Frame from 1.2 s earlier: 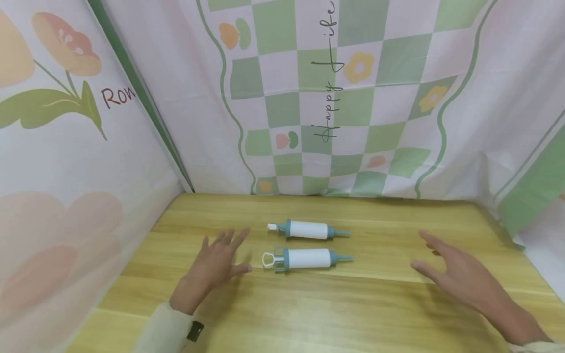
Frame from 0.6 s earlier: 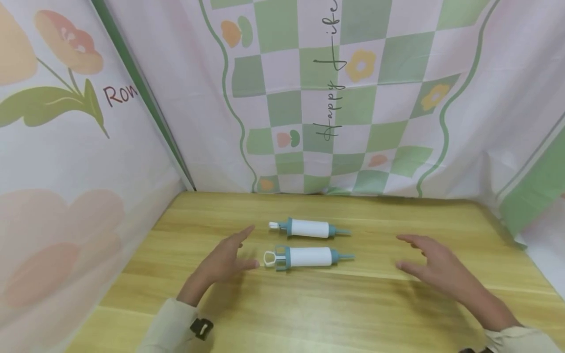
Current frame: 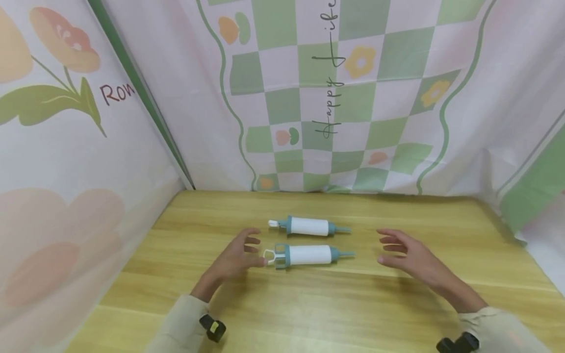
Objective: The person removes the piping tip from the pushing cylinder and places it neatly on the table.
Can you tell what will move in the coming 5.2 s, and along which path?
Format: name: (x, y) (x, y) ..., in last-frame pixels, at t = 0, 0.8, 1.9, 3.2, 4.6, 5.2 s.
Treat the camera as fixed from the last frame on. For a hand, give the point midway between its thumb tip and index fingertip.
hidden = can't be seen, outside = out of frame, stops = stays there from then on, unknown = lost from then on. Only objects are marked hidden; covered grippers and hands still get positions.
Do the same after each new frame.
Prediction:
long teal piping tip: (347, 255) (347, 255) hidden (350, 252) (358, 260) (363, 262)
left hand: (275, 245) (293, 252) (302, 256) stops
right hand: (389, 243) (370, 246) (346, 250) (348, 250) (353, 257) (355, 251)

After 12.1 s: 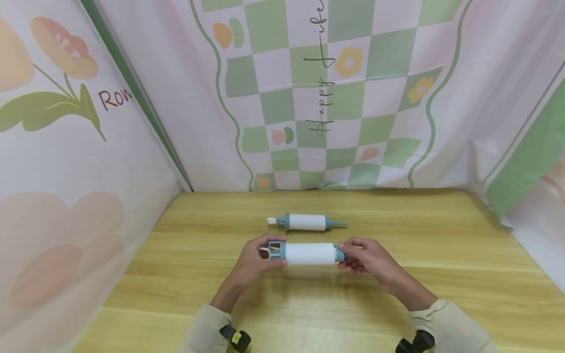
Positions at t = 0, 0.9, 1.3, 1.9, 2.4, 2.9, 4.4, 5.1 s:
white and teal piping cylinder: (309, 253) (304, 249) (301, 249) (298, 253) (297, 259) stops
left hand: (297, 251) (295, 250) (291, 253) (286, 259) (286, 264) (289, 265) (306, 254) (338, 253)
right hand: (350, 248) (351, 249) (353, 251) (360, 250) stops

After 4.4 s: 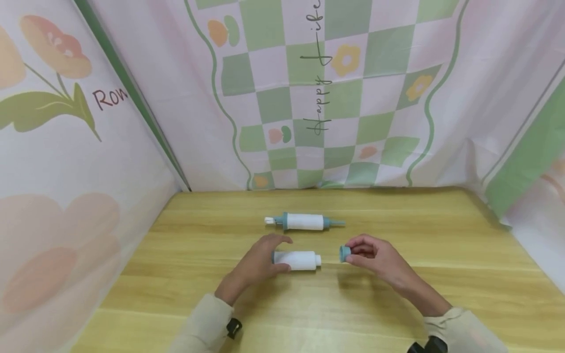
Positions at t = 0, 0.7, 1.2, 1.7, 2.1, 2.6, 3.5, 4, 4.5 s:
long teal piping tip: hidden hidden hidden hidden (348, 253) (343, 256) (342, 256) (341, 257) (329, 254)
teal screw ring: (344, 254) (342, 252) (340, 254) (340, 256) (338, 254) stops
left hand: (304, 254) (335, 253) (348, 256) (352, 257) (349, 256) stops

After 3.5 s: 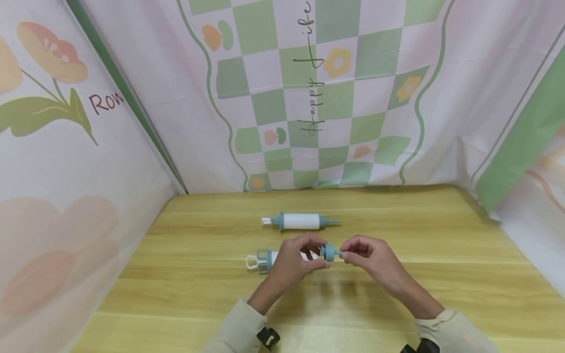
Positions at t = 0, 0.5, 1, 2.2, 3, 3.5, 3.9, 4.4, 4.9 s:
long teal piping tip: (337, 253) (337, 254) (324, 251) (330, 248) (340, 244) (348, 250) (356, 258) (363, 264) (361, 266)
teal screw ring: (328, 253) (330, 254) (330, 252) (344, 249) (370, 247) (378, 250) (381, 256) (383, 262) (383, 264)
left hand: (340, 254) (340, 255) (341, 254) (340, 250) (346, 251) (354, 254) (360, 261) (365, 269) (365, 270)
right hand: (353, 253) (352, 252) (346, 250) (358, 246) (381, 245) (389, 247) (390, 255) (392, 264) (391, 266)

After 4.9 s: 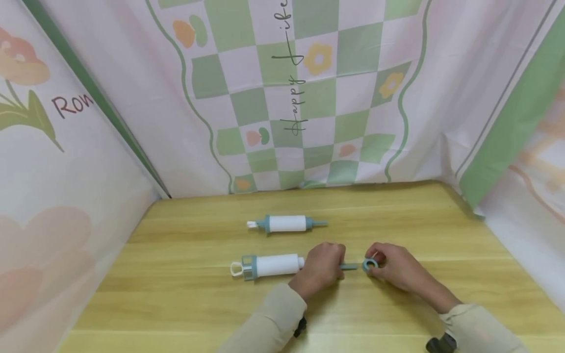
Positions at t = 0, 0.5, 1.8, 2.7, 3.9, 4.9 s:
left hand: (352, 271) (355, 266) (276, 232) (266, 218) (278, 226) (274, 219)
right hand: (378, 266) (375, 258) (343, 224) (337, 216) (321, 221) (320, 216)

